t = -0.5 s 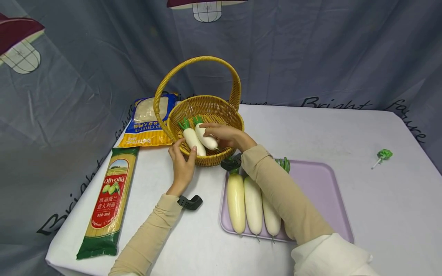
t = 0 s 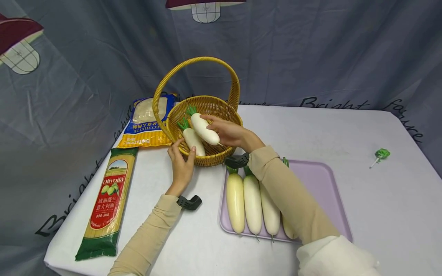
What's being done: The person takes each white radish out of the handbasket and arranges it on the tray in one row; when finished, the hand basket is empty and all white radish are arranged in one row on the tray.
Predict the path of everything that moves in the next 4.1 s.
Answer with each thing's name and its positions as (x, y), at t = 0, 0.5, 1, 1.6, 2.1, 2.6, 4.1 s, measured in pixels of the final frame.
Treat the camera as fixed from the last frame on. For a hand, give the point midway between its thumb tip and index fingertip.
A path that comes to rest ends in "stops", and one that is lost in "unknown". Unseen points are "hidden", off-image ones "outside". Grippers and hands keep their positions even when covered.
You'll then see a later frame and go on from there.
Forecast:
white radish with green leaves: (204, 129) (237, 128) (288, 155) (314, 200) (312, 209) (312, 210) (314, 205)
right hand: (208, 122) (246, 122) (295, 150) (318, 195) (315, 203) (319, 200) (245, 145)

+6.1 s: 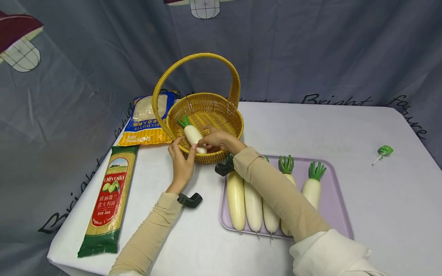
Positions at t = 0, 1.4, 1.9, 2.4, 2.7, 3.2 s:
white radish with green leaves: (195, 138) (235, 122) (332, 168) (337, 205) (334, 210) (336, 209)
right hand: (204, 136) (242, 120) (338, 171) (342, 209) (339, 216) (339, 212)

